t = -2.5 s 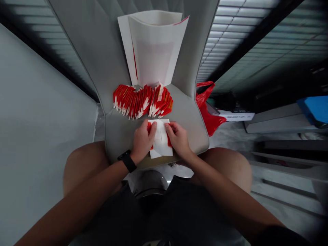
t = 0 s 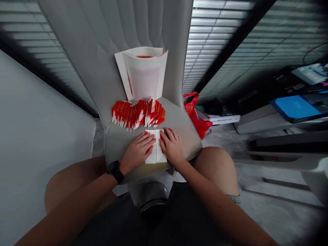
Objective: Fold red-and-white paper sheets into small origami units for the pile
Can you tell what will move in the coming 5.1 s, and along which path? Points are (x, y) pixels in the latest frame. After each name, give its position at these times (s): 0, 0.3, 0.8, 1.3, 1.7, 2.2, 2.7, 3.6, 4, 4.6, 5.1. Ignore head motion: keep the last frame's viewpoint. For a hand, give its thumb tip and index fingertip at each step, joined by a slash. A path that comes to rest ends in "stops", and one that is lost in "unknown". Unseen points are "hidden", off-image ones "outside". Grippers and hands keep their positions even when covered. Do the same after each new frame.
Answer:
left hand: (152, 146)/(157, 139) (152, 148)/(156, 140) (150, 150)/(153, 143) (150, 149)/(153, 146) (149, 149)/(152, 145) (151, 151)/(154, 146) (153, 157)/(158, 152) (155, 159)/(159, 154) (155, 159)/(161, 153) (155, 158)/(161, 154) (156, 150)/(158, 148)
right hand: (161, 139)/(160, 131) (157, 143)/(153, 136) (156, 145)/(153, 139) (158, 147)/(154, 139) (158, 164)/(154, 153) (160, 163)/(154, 154) (161, 162)/(155, 154) (166, 158)/(159, 150) (165, 159)/(159, 149) (163, 172)/(160, 159) (163, 142)/(159, 137)

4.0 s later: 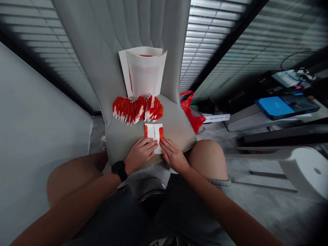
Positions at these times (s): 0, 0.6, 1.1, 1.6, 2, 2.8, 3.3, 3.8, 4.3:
left hand: (154, 151)/(160, 145) (154, 150)/(159, 146) (155, 142)/(157, 140) (152, 140)/(156, 134) (151, 140)/(158, 134) (152, 140)/(156, 134) (152, 138)/(157, 134) (153, 133)/(155, 128) (152, 130)/(155, 125)
right hand: (163, 151)/(158, 142) (162, 163)/(159, 151) (161, 136)/(158, 131) (160, 139)/(155, 133) (159, 139)/(155, 133) (163, 131)/(161, 125) (163, 136)/(161, 133) (161, 126)/(159, 126) (157, 132)/(154, 130)

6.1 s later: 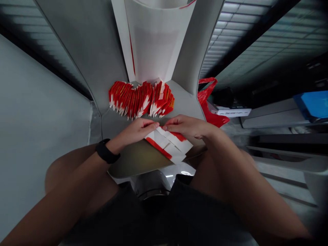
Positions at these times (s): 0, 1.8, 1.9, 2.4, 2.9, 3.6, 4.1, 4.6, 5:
red-and-white folded paper sheet: (169, 143) (167, 135) (165, 133) (162, 136) (157, 146) (156, 147) (157, 150) (159, 155) (156, 158)
left hand: (160, 125)/(158, 134) (159, 122)/(159, 124) (158, 121)/(159, 123) (154, 129)/(154, 127) (143, 148)/(144, 138) (156, 169)/(162, 156) (158, 170)/(163, 159) (171, 177)/(176, 163) (155, 169)/(157, 157)

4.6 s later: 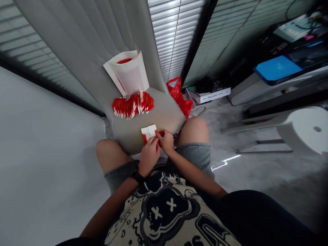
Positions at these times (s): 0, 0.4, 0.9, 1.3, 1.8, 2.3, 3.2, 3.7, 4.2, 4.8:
left hand: (158, 144)/(160, 136) (150, 144)/(151, 137) (152, 145)/(148, 136) (151, 145)/(149, 136) (147, 144)/(145, 136) (148, 144)/(146, 134) (148, 144)/(147, 133) (149, 144)/(146, 133) (148, 144)/(146, 133) (144, 142)/(144, 133)
right hand: (157, 132)/(159, 133) (152, 130)/(154, 128) (150, 134)/(147, 133) (151, 135)/(147, 134) (151, 135)/(147, 134) (151, 136)/(147, 134) (151, 138)/(147, 134) (153, 137)/(149, 132) (155, 136)/(151, 134) (147, 136)/(148, 133)

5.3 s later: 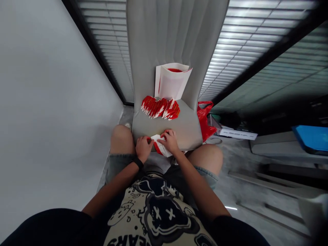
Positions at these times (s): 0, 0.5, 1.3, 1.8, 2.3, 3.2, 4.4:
left hand: (152, 140)/(150, 140) (156, 142)/(156, 140) (157, 143)/(158, 141) (157, 143)/(158, 141) (157, 149)/(159, 142) (155, 151)/(157, 143) (157, 141)/(159, 138)

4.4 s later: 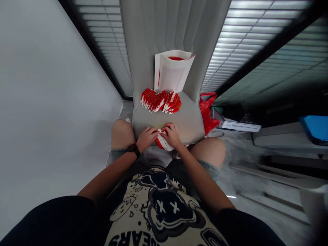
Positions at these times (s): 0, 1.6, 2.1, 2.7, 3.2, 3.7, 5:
red-and-white folded paper sheet: (164, 140) (168, 138) (170, 128) (163, 133) (163, 130) (162, 128) (161, 128)
left hand: (157, 136)/(160, 133) (153, 133)/(158, 126) (162, 126)/(164, 121) (163, 147)/(166, 139) (159, 138)/(163, 135) (157, 142)/(161, 138) (157, 150)/(164, 141)
right hand: (161, 133)/(162, 131) (168, 144)/(170, 146) unknown

